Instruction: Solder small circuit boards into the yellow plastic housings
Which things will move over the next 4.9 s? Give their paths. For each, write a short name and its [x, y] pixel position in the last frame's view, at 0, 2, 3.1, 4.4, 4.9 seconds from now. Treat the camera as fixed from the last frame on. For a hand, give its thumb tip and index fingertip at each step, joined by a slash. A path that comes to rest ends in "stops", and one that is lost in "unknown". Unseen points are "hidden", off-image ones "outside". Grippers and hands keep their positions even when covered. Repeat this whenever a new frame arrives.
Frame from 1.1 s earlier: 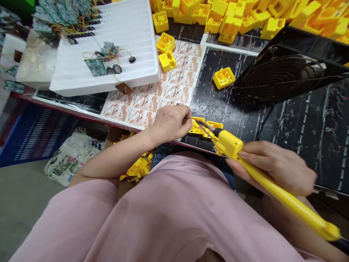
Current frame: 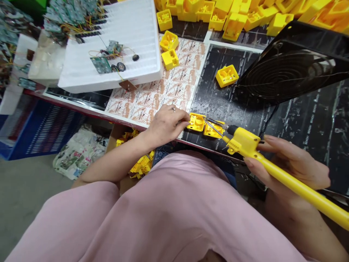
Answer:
yellow soldering gun: [260, 158] [234, 126] [254, 96] [236, 115] [286, 153]
yellow plastic housing: [214, 130] [212, 130] [204, 125] stops
small wired circuit board: [128, 86] [115, 77] [198, 106] hidden hidden
left hand: [185, 120]/[186, 122] [127, 81]/[121, 76] [196, 115]/[202, 103] [188, 118]/[191, 117] [195, 118]/[193, 120]
right hand: [244, 155]/[273, 139] [218, 135]/[217, 124] [217, 115]/[225, 103] [206, 134]/[214, 119] [253, 166]/[289, 117]

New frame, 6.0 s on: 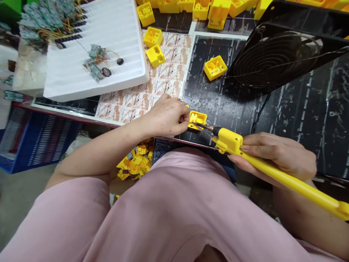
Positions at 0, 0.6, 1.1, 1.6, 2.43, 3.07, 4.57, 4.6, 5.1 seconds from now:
yellow soldering gun: [246, 156] [261, 151] [257, 149] [243, 155] [267, 136] [245, 120] [233, 117] [227, 115] [221, 116]
yellow plastic housing: [215, 68] [215, 68] [215, 68] [215, 68] [215, 68] [215, 68] [215, 68] [215, 68] [208, 123]
yellow plastic housing: [155, 56] [155, 56] [155, 56] [155, 56] [155, 56] [155, 56] [168, 98] [165, 103] [183, 120]
left hand: [184, 121]/[182, 125] [184, 121]/[182, 125] [186, 116]/[186, 119] [189, 115]/[187, 116] [186, 110]/[188, 105] unknown
right hand: [231, 157]/[243, 158] [238, 149]/[256, 140] [238, 145]/[264, 125] [224, 151]/[239, 153] [240, 151]/[256, 115] [225, 126]/[222, 124] [204, 135]/[213, 119] [200, 134]/[207, 118] [204, 131]/[202, 118]

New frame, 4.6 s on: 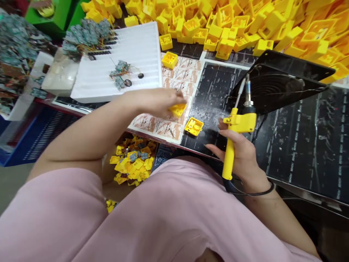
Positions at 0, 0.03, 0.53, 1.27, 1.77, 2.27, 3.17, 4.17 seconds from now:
yellow soldering gun: [234, 131] [230, 129] [224, 129] [202, 121] [227, 125] [262, 151] [226, 157] [242, 154]
yellow plastic housing: [194, 127] [194, 127] [208, 135] stops
yellow plastic housing: [177, 109] [174, 114] [186, 130] stops
small wired circuit board: hidden hidden [115, 67] [99, 39] hidden hidden hidden hidden
left hand: [176, 115]/[188, 109] [170, 118]/[184, 113] [190, 136]/[197, 118] [101, 26]/[103, 32] [173, 121]/[174, 124] [180, 124]/[182, 125] [186, 121]/[182, 123] [185, 126]/[184, 127]
right hand: [208, 145]/[217, 131] [204, 144]/[212, 130] [208, 142]/[207, 130] [190, 139]/[190, 126] [203, 136]/[206, 126] [249, 156]/[277, 126] [212, 152]/[223, 157] [227, 149]/[264, 132]

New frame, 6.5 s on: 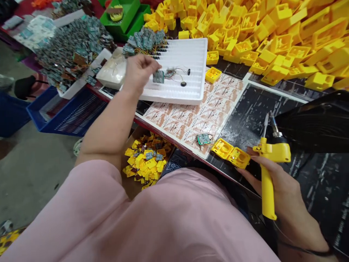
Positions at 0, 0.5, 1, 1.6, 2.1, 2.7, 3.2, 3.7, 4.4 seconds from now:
yellow soldering gun: [267, 160] [290, 178] [300, 201] [276, 197] [295, 201] [281, 170] [254, 149] [260, 150] [257, 148]
yellow plastic housing: [239, 158] [229, 148] [229, 148] [229, 148] [229, 148] [229, 148] [231, 149] stops
yellow plastic housing: [222, 148] [222, 148] [222, 148] [222, 148] [222, 148] [218, 142] [214, 143] [214, 143] [215, 136]
small wired circuit board: [159, 76] [223, 136] hidden hidden hidden [221, 145] [230, 143] [227, 141] [223, 139]
left hand: [158, 52]/[158, 64] [221, 138]/[221, 138] [224, 137]/[221, 138] [224, 137]/[219, 139] [226, 137]/[220, 138] [215, 145]/[214, 142] [230, 136]/[227, 138] [231, 151]/[240, 142] [211, 142]/[215, 139]
right hand: [240, 162]/[252, 149] [256, 183]/[273, 165] [282, 189]/[307, 176] [262, 188]/[275, 199] [270, 193]/[314, 187] [255, 167]/[261, 157] [231, 159]/[242, 145] [231, 158]/[246, 145] [231, 156]/[244, 143]

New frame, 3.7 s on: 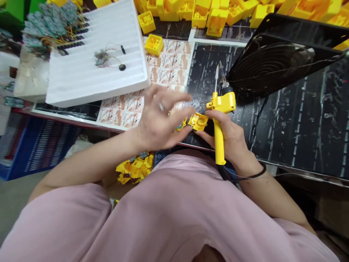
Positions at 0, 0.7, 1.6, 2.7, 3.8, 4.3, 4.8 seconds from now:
yellow soldering gun: [218, 114] [216, 113] [263, 160] [247, 159] [261, 140] [275, 139] [251, 125]
yellow plastic housing: [181, 122] [178, 116] hidden hidden hidden hidden hidden
yellow plastic housing: [154, 45] [154, 45] [154, 45] [154, 45] [154, 45] [195, 91] [208, 117]
yellow plastic housing: [146, 23] [146, 23] [146, 23] [146, 23] [146, 23] [146, 23] [154, 24]
left hand: [190, 126]/[195, 114] [169, 123]/[174, 119] [186, 119]/[185, 123] [187, 119]/[184, 122] [155, 96]/[160, 68] [184, 95]/[198, 94] [178, 33]/[163, 20]
right hand: [198, 131]/[204, 114] [198, 130]/[203, 113] [251, 154]/[273, 135] [237, 161]/[242, 163] [251, 135]/[260, 130] [257, 137]/[290, 124] [229, 133]/[234, 117]

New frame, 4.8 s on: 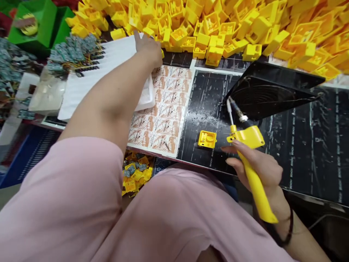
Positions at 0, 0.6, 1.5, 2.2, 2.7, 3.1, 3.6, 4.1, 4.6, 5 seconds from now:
yellow soldering gun: [245, 151] [221, 141] [209, 129] [200, 139] [202, 131] [257, 179] [232, 171] [243, 171] [228, 168] [243, 169]
yellow plastic housing: [161, 55] [188, 136] [179, 138] [179, 138] [190, 138] stops
left hand: [181, 61]/[169, 50] [192, 128]/[188, 113] [99, 61]/[105, 64] [186, 156]/[186, 149] [175, 133]/[179, 133] [181, 137]/[181, 138] [183, 130]/[182, 131] stops
right hand: [226, 155]/[230, 142] [207, 151]/[206, 141] [189, 145]/[195, 129] [183, 147]/[179, 142] [190, 144]/[189, 130] [246, 189]/[264, 149] [217, 169]/[225, 169] [223, 165]/[233, 169] [213, 169]/[221, 171] [228, 166]/[236, 161]

